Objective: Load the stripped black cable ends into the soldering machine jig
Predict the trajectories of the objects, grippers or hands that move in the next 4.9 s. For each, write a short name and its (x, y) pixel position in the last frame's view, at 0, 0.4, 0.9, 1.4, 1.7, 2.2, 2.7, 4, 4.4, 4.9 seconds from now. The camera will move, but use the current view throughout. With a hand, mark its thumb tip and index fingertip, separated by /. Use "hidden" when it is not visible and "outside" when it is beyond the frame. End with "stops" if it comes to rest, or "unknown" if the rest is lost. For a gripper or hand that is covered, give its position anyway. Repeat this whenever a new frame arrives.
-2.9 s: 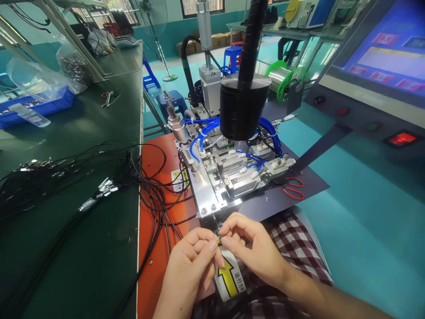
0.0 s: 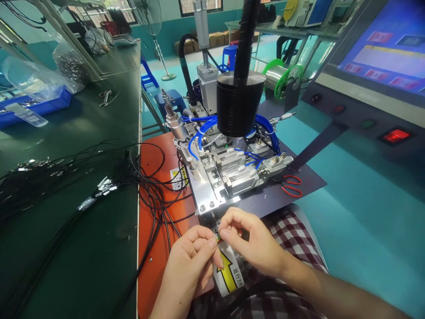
black cable with stripped end: (218, 237) (216, 239) (218, 243) (219, 238) (219, 238) (218, 240) (217, 239) (225, 264) (215, 241) (216, 245)
left hand: (219, 234)/(216, 243) (218, 235)/(216, 243) (216, 235)/(215, 242) (217, 237)/(217, 241) (219, 237)/(219, 240) (216, 236)/(219, 232) (216, 236)/(219, 236) (228, 269)/(221, 266) (214, 244)/(215, 240) (214, 237)/(213, 250)
right hand: (220, 232)/(221, 236) (221, 235)/(221, 238) (223, 242)/(222, 247) (227, 241)/(226, 246) (224, 238)/(223, 243) (223, 239)/(222, 243) (228, 238)/(224, 244) (232, 264)/(238, 263) (215, 242)/(223, 245) (219, 240)/(226, 246)

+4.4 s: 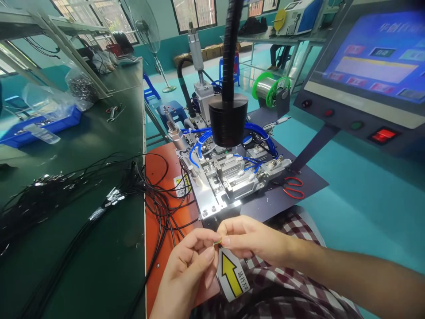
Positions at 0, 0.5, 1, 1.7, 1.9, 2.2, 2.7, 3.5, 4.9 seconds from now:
left hand: (217, 247)/(218, 243) (218, 240)/(217, 252) (224, 243)/(220, 255) (219, 240)/(217, 252) (221, 240)/(219, 253) (220, 241)/(220, 250) (220, 240)/(223, 250) (224, 245)/(223, 243) (223, 245)/(221, 251)
right hand: (218, 244)/(226, 248) (222, 243)/(229, 249) (227, 242)/(232, 249) (223, 251)/(225, 255) (224, 242)/(224, 247) (224, 238)/(229, 249) (221, 239)/(230, 251) (223, 242)/(230, 253) (224, 242)/(230, 252)

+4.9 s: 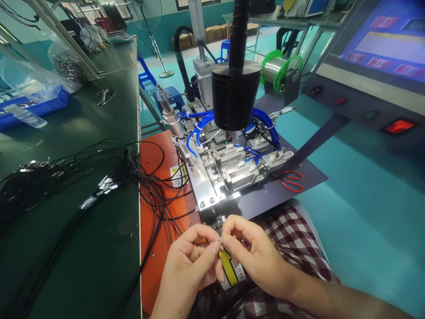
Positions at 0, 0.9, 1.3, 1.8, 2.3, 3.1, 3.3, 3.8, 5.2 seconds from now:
black cable with stripped end: (221, 241) (221, 244) (222, 235) (223, 240) (223, 241) (225, 239) (225, 239) (223, 231) (221, 233)
left hand: (220, 237)/(218, 243) (222, 245)/(221, 249) (220, 247)/(230, 239) (221, 243)/(224, 243) (222, 242)/(221, 242) (226, 238)/(223, 239) (226, 236)/(222, 240) (225, 230)/(222, 238) (224, 228)/(220, 238)
right hand: (221, 235)/(227, 244) (224, 234)/(228, 245) (220, 228)/(227, 238) (223, 232)/(228, 242) (223, 235)/(227, 246) (225, 231)/(230, 243) (228, 231)/(231, 242) (225, 225)/(228, 235) (225, 229)/(226, 237)

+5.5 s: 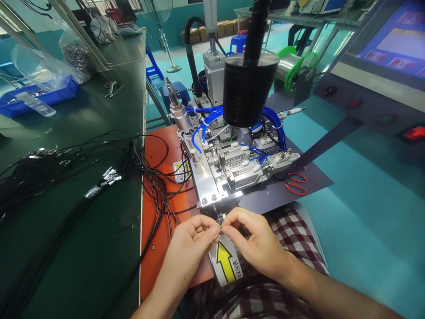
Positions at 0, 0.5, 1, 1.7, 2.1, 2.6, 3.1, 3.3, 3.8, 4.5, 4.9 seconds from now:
black cable with stripped end: (220, 230) (225, 228) (227, 227) (224, 216) stops
left hand: (224, 226)/(219, 236) (220, 227)/(224, 233) (219, 228)/(223, 227) (214, 227)/(225, 219) stops
right hand: (225, 227)/(225, 233) (223, 223)/(232, 231) (228, 219)/(235, 228) (225, 212)/(231, 219) (225, 212)/(230, 218) stops

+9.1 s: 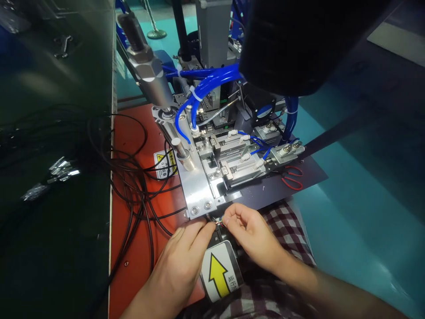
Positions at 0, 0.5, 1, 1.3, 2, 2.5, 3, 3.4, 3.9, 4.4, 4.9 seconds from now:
left hand: (204, 240)/(216, 224) (204, 241)/(216, 226) (204, 242)/(216, 226) (205, 241)/(216, 225) (205, 241)/(216, 225) (205, 241)/(216, 227) (205, 240)/(216, 227) (204, 240)/(214, 226) (202, 242)/(214, 227) (196, 240)/(212, 225) (192, 241)/(209, 223)
right hand: (223, 217)/(227, 227) (223, 216)/(224, 223) (225, 217)/(225, 224) (220, 219)/(217, 223) (221, 218)/(218, 223) (223, 219)/(224, 222) (222, 219)/(225, 224) (223, 227)/(223, 234) (229, 223)/(226, 233) (224, 217)/(227, 225) (219, 213)/(224, 221)

